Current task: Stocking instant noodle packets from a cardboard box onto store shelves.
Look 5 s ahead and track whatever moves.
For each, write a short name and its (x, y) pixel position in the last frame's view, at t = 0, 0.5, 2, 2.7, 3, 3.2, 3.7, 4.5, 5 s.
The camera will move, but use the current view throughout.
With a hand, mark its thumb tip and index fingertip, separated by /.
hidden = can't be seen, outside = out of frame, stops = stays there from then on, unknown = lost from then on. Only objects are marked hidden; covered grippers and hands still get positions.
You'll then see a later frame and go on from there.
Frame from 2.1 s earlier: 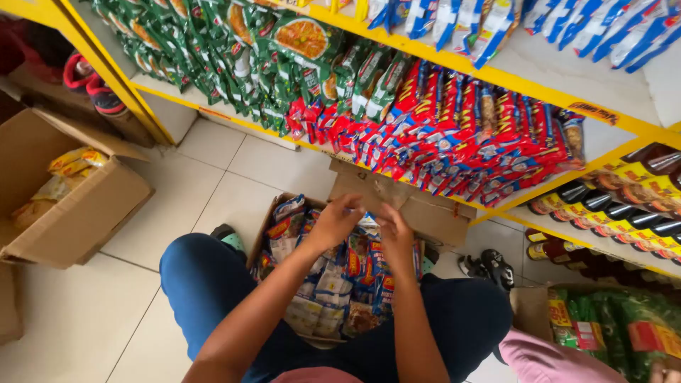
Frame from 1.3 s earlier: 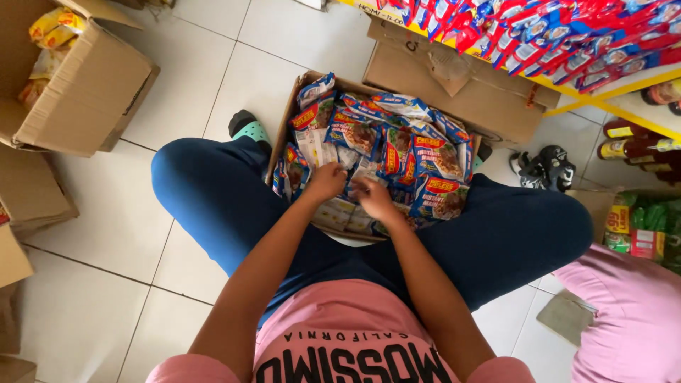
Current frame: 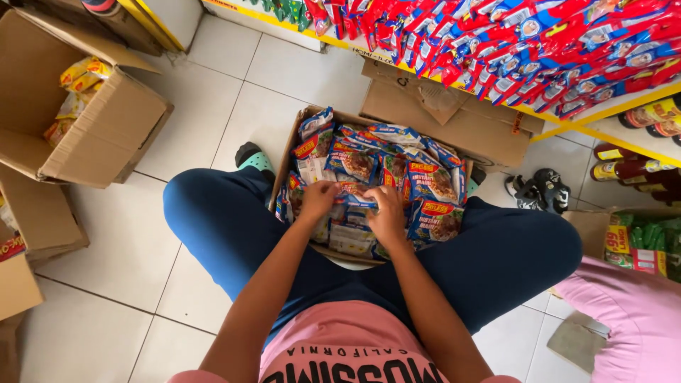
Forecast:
blue instant noodle packet: (354, 195) (355, 205) (604, 38) outside outside outside outside outside hidden
left hand: (338, 185)/(337, 187) (338, 202)/(335, 203) (531, 89)/(526, 56) outside outside outside outside outside (365, 171)/(361, 162)
right hand: (369, 211)/(367, 195) (368, 217)/(369, 201) (632, 86)/outside outside outside outside outside outside (382, 184)/(383, 170)

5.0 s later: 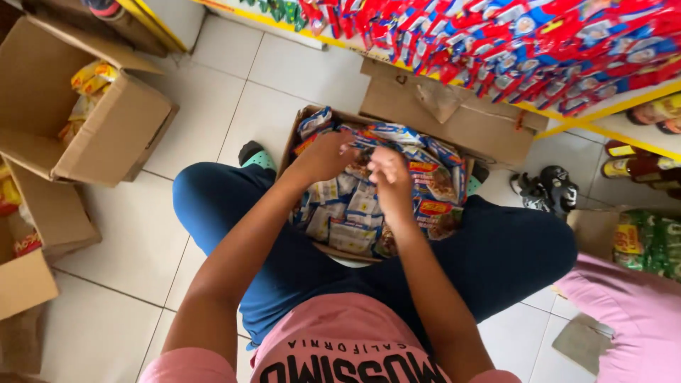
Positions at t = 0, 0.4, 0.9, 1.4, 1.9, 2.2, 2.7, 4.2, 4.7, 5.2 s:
blue instant noodle packet: hidden (297, 206) (303, 203) (321, 201) (324, 199) (330, 193) (358, 156) outside outside outside
left hand: (357, 153)/(354, 145) (296, 181)/(292, 178) (298, 191)/(294, 185) (306, 193)/(291, 184) (313, 192)/(301, 197) (313, 192)/(307, 191) (330, 162)/(335, 151) outside outside outside
right hand: (375, 167)/(377, 153) (321, 211)/(319, 197) (312, 208)/(315, 203) (344, 200)/(345, 198) (346, 203)/(348, 191) (344, 202)/(347, 191) (375, 179)/(384, 157) outside outside outside

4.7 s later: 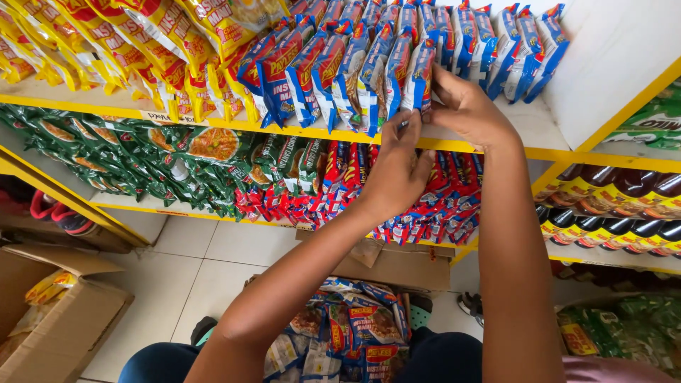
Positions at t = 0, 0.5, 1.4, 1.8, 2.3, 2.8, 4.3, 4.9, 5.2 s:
blue instant noodle packet: (306, 321) (306, 321) (313, 320) (316, 320) (313, 322) (313, 325) (398, 213) (444, 87) (433, 70)
left hand: (431, 154)/(415, 113) (431, 156)/(413, 115) (330, 258)/(326, 233) (300, 309)/(299, 305) (287, 318)/(281, 306) (286, 320)/(287, 323) (354, 235)/(360, 213) (436, 148)/(441, 107) (442, 130)/(444, 88)
right hand: (429, 117)/(422, 59) (424, 117)/(421, 65) (361, 255)/(365, 232) (325, 319)/(325, 307) (325, 332)/(330, 317) (325, 327)/(332, 312) (403, 236)/(440, 212) (466, 100)/(476, 71) (455, 79)/(450, 55)

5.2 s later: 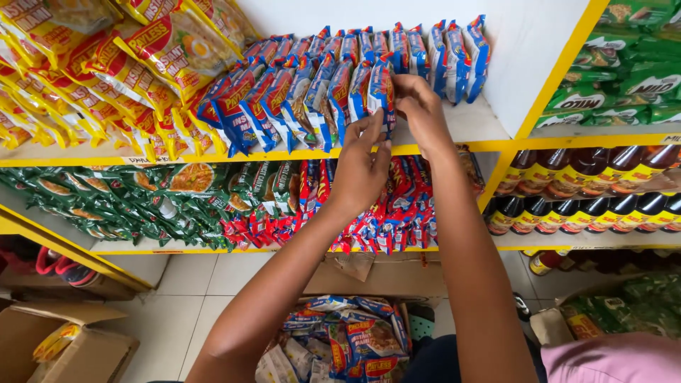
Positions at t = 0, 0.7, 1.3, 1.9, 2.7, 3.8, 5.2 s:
blue instant noodle packet: hidden hidden hidden hidden (285, 349) (311, 355) (315, 289)
left hand: (387, 145)/(383, 109) (404, 152)/(392, 120) (401, 158)/(392, 122) (345, 237)/(339, 208) (272, 343)/(269, 340) (288, 347)/(291, 358) (286, 297)/(294, 288)
right hand: (400, 99)/(392, 79) (401, 113)/(392, 86) (408, 114)/(397, 89) (384, 228)/(380, 209) (299, 379)/(294, 356) (324, 352)/(328, 355) (336, 304)/(338, 288)

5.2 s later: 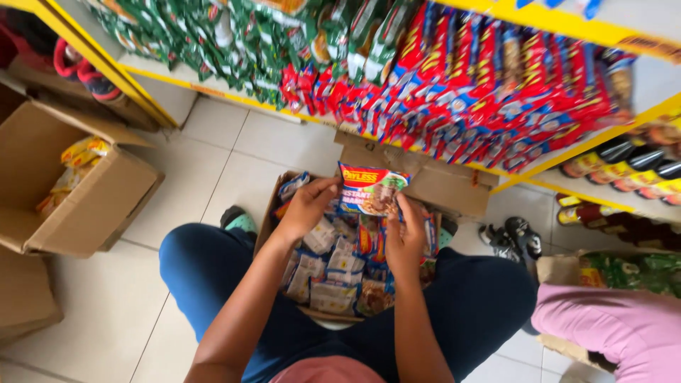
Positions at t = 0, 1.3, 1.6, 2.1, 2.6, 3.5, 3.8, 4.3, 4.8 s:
blue instant noodle packet: (371, 190) outside outside outside outside outside stops
blue instant noodle packet: (295, 214) (295, 214) (295, 214) (295, 214) (295, 214) (295, 214) (295, 214) (289, 229) (293, 241)
left hand: (334, 189)/(341, 181) (639, 34)/outside (631, 40)/outside (620, 45)/outside (595, 43)/outside (559, 124)/(582, 67) (405, 191)/(413, 166) (288, 238)/(281, 234) (279, 258)/(273, 251)
right hand: (392, 212)/(399, 195) outside outside outside outside (606, 95)/(617, 65) (434, 194)/(433, 182) (321, 254)/(318, 242) (308, 248)/(306, 232)

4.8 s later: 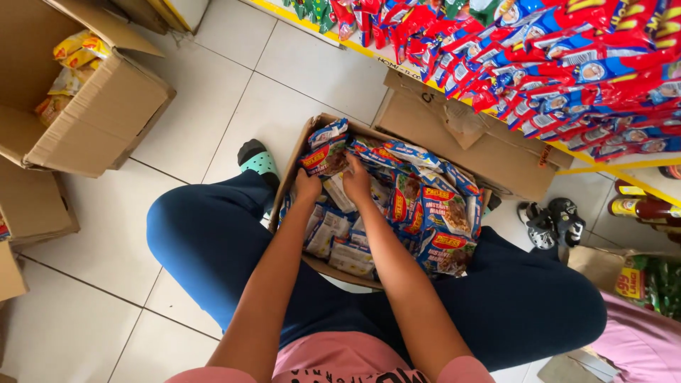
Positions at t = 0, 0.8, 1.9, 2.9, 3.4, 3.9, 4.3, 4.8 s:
blue instant noodle packet: (326, 160) (336, 164) (396, 155) outside hidden outside outside outside
left hand: (313, 175)/(307, 166) (313, 168)/(315, 164) (362, 146)/(365, 146) outside outside outside outside outside
right hand: (347, 170)/(347, 152) (357, 175)/(359, 158) (412, 168)/(424, 153) outside outside outside outside outside

